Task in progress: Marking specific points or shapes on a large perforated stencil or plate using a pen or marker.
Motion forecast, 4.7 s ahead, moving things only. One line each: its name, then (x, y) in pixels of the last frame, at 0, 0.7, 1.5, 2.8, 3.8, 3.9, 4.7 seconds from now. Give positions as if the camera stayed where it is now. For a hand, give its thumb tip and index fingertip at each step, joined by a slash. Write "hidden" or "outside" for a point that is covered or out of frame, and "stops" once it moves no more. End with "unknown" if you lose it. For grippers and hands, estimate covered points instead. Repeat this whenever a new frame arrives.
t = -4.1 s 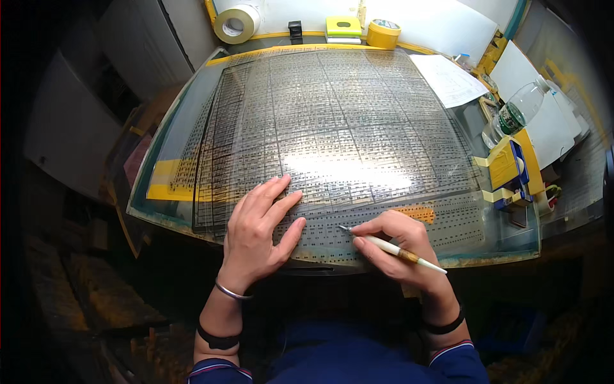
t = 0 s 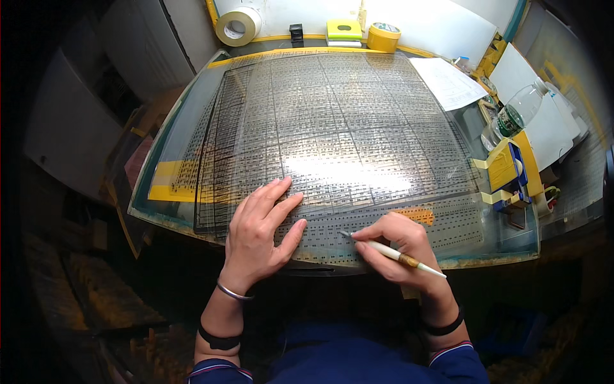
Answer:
white pen-shaped craft knife with brown band: (395, 255) (395, 265) (404, 242) (416, 263) (475, 243) (479, 241) (474, 235)
large transparent stencil film with black dashes: (341, 146) (341, 146) (341, 146) (330, 153) (346, 155) (346, 155) (338, 146)
right hand: (360, 248)/(359, 240) (360, 260)/(359, 253) (369, 228)/(369, 216) (368, 263)/(377, 263) (456, 226)/(443, 219) (461, 222)/(448, 215) (458, 209)/(449, 207)

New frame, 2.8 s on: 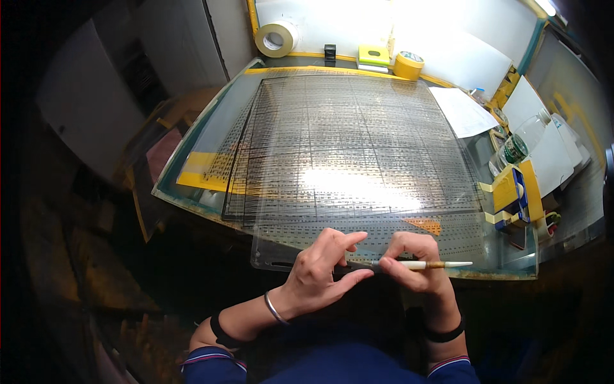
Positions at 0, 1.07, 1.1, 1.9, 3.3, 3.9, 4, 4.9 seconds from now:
white pen-shaped craft knife with brown band: (422, 265) (475, 250) (479, 250) (476, 248) (488, 253) stops
large transparent stencil film with black dashes: (357, 161) (370, 165) (370, 165) (363, 157) (350, 137) (334, 160) (334, 165) (329, 149)
left hand: (366, 272)/(367, 237) (298, 322)/(293, 315) (286, 321)/(286, 314) (249, 187)/(273, 193) (220, 206)/(227, 185) (185, 220)/(193, 201) (188, 221)/(196, 202) (177, 222)/(181, 202)
right hand: (380, 262)/(388, 262) (459, 233)/(448, 228) (464, 231)/(453, 226) (462, 223)/(454, 222) (481, 226)/(475, 221) (479, 226)/(473, 221) (479, 226)/(474, 220) (474, 224)/(470, 219)

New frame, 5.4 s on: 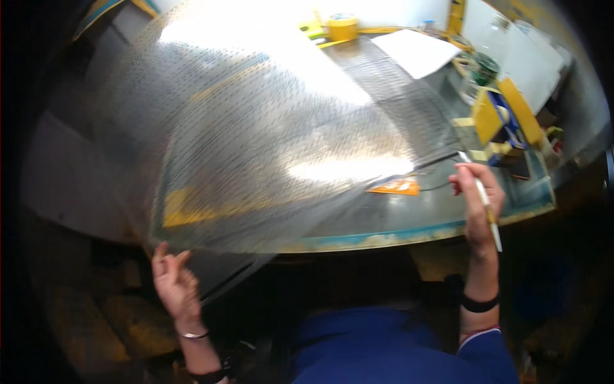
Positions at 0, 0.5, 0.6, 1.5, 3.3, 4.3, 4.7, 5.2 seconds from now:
white pen-shaped craft knife with brown band: (485, 202) (484, 199) (487, 200) (446, 207) (446, 213) stops
large transparent stencil film with black dashes: (245, 130) (275, 150) (296, 145) stops
left hand: (168, 254)/(167, 242) (304, 252)/(313, 247) (311, 259)/(322, 259) (340, 226)/(341, 197) (344, 219)/(345, 188) unknown
right hand: (463, 169)/(456, 165) (462, 171)/(456, 167) (463, 171)/(456, 168) (399, 212)/(395, 210) (398, 216)/(401, 215) stops

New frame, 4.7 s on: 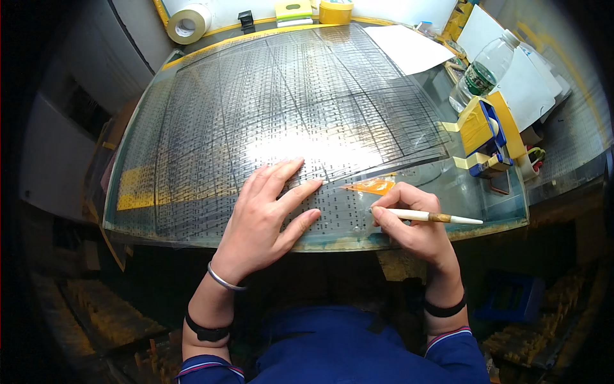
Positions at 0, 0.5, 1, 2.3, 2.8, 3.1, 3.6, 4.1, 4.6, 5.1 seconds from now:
white pen-shaped craft knife with brown band: (425, 216) (423, 219) (422, 219) (422, 219) (421, 220) (421, 220) (423, 217) (404, 232) (423, 233) (448, 220)
right hand: (373, 213)/(376, 212) (373, 214)/(378, 214) (373, 215)/(378, 213) (372, 217)/(375, 216) (372, 218)/(376, 218) (373, 218)/(376, 217) (373, 211)/(377, 209) (379, 203)/(375, 186) (402, 188)/(385, 191) (424, 172)/(399, 191)

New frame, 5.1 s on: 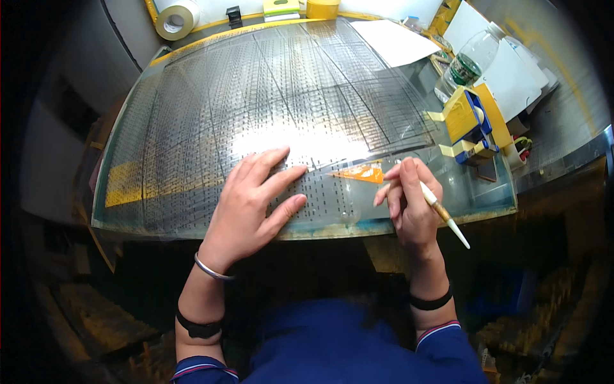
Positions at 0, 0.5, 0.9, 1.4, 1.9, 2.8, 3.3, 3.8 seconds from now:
white pen-shaped craft knife with brown band: (436, 204) (427, 202) (439, 192) (421, 211) (408, 224) (379, 217) stops
left hand: (299, 200)/(298, 169) (297, 200)/(298, 167) (300, 199)/(299, 169) (294, 195)/(295, 164) (286, 188)/(286, 161) (294, 196)/(288, 166) unknown
right hand: (410, 158)/(386, 177) (398, 162)/(383, 169) (404, 166)/(394, 170) (390, 171)/(387, 166) (369, 198)/(346, 201) (335, 212)/(340, 212) stops

